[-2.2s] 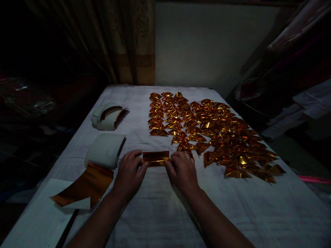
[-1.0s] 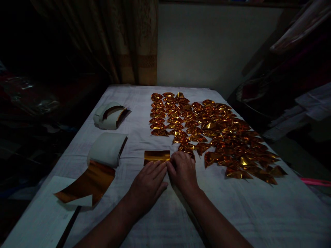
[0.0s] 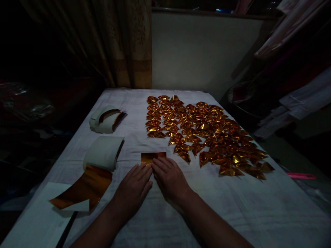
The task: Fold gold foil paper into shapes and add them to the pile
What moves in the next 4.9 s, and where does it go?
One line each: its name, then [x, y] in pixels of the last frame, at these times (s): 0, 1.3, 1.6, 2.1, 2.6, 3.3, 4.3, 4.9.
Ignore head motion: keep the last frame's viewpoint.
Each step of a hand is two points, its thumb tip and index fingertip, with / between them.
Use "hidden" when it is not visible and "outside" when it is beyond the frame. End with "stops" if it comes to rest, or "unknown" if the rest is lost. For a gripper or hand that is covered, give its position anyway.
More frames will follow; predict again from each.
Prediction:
gold foil paper sheet: [154, 158] [155, 158] [153, 159] [154, 159] [153, 159] [160, 169] [154, 175] [153, 168]
left hand: [150, 182]/[154, 168] [155, 173]/[154, 176] [165, 176]/[168, 166] [146, 180]/[149, 166] [144, 167]/[145, 164] [146, 165]/[144, 168] [146, 163]/[147, 161] [141, 161]/[145, 154]
right hand: [155, 173]/[150, 165] [162, 181]/[161, 164] [163, 181]/[162, 164] [163, 181]/[162, 164] [164, 179]/[162, 164] [171, 174]/[173, 157] [172, 174]/[163, 165] [173, 173]/[163, 167]

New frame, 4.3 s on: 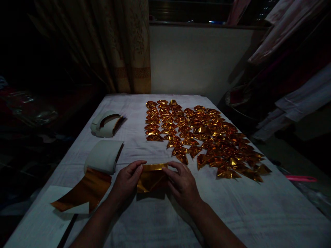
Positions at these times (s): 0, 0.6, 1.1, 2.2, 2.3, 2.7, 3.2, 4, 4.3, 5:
gold foil paper sheet: [153, 178] [151, 171] [152, 176] [156, 168] [156, 167] [157, 170] [155, 167] stops
left hand: [144, 166]/[146, 164] [140, 164]/[145, 157] [139, 168]/[142, 168] [145, 174]/[151, 172] [147, 174]/[152, 173] [147, 180]/[151, 178] [146, 174]/[143, 178] [144, 170]/[143, 172] [157, 184]/[163, 175] [149, 194]/[152, 174]
right hand: [170, 177]/[161, 168] [171, 176]/[161, 170] [170, 174]/[163, 169] [163, 184]/[155, 175] [160, 188]/[155, 175] [167, 180]/[163, 176] [165, 173]/[166, 174] [165, 170]/[168, 173] [165, 169]/[168, 167] [155, 180]/[151, 171]

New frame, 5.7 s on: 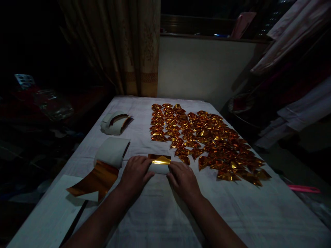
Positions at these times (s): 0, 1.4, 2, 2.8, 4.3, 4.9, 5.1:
gold foil paper sheet: [160, 164] [158, 168] [161, 174] [158, 170] [155, 164] stops
left hand: [151, 172]/[152, 165] [149, 164]/[153, 158] [159, 183]/[162, 170] [153, 171]/[153, 175] [161, 182]/[164, 168] stops
right hand: [170, 173]/[166, 166] [166, 159]/[165, 159] [164, 183]/[163, 171] [166, 171]/[162, 171] [166, 163]/[167, 167] [167, 162]/[168, 161] [170, 164]/[167, 163]

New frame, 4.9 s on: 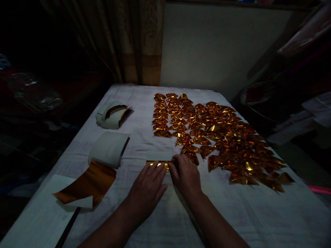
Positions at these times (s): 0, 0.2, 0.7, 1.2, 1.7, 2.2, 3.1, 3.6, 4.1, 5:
gold foil paper sheet: [159, 164] [159, 164] [158, 163] [159, 163] [159, 163] [159, 164] [158, 164] [158, 164] [152, 160] [156, 155]
left hand: [166, 184]/[168, 169] [166, 184]/[167, 169] [167, 190]/[168, 169] [167, 194]/[169, 171] [165, 194]/[168, 171] [150, 195]/[153, 171] [150, 195]/[153, 171] [148, 194]/[153, 172] [143, 190]/[148, 173] [149, 176]/[152, 165]
right hand: [172, 161]/[172, 160] [175, 164]/[172, 162] [167, 183]/[165, 165] [168, 186]/[167, 167] [169, 189]/[168, 169] [168, 190]/[168, 169] [169, 190]/[167, 168] [167, 190]/[167, 168] [154, 174]/[161, 154] [154, 172]/[153, 160]

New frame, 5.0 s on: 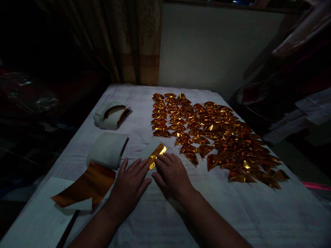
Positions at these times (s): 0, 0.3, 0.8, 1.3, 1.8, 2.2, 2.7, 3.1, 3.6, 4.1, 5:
left hand: [148, 177]/[152, 165] [149, 172]/[151, 164] [150, 167]/[151, 166] [146, 164]/[147, 164] [146, 161]/[145, 164] [147, 160]/[144, 164] [146, 159]/[143, 163] [146, 160]/[144, 162] [145, 160]/[144, 162] [144, 160]/[145, 161] [146, 162]/[151, 160]
right hand: [154, 173]/[152, 160] [153, 171]/[152, 161] [159, 165]/[153, 157] [154, 162]/[153, 162] [154, 159]/[156, 162] [154, 158]/[157, 160] [154, 158]/[156, 159] [154, 158]/[156, 159] [157, 159]/[157, 160] [158, 159]/[158, 160] [159, 158]/[159, 153]

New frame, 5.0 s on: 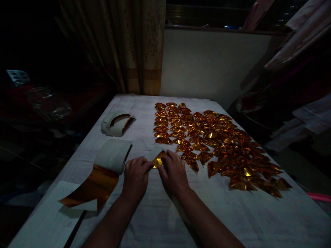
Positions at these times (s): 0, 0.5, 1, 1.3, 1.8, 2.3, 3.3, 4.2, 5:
gold foil paper sheet: [158, 158] [160, 164] [161, 168] [158, 169] [158, 170] [158, 169] [157, 169] [157, 168] [157, 172]
left hand: [148, 168]/[154, 166] [155, 171]/[157, 166] [154, 172]/[158, 168] [152, 175]/[160, 170] [152, 184]/[162, 174] [154, 185]/[163, 174] [156, 185]/[163, 174] [155, 187]/[161, 177] [156, 184]/[163, 179]
right hand: [161, 164]/[161, 159] [168, 168]/[163, 160] [168, 172]/[164, 169] [162, 178]/[159, 176] [167, 175]/[167, 178] [167, 172]/[168, 176] [167, 171]/[168, 175] [162, 170]/[167, 172] [164, 180]/[161, 172]

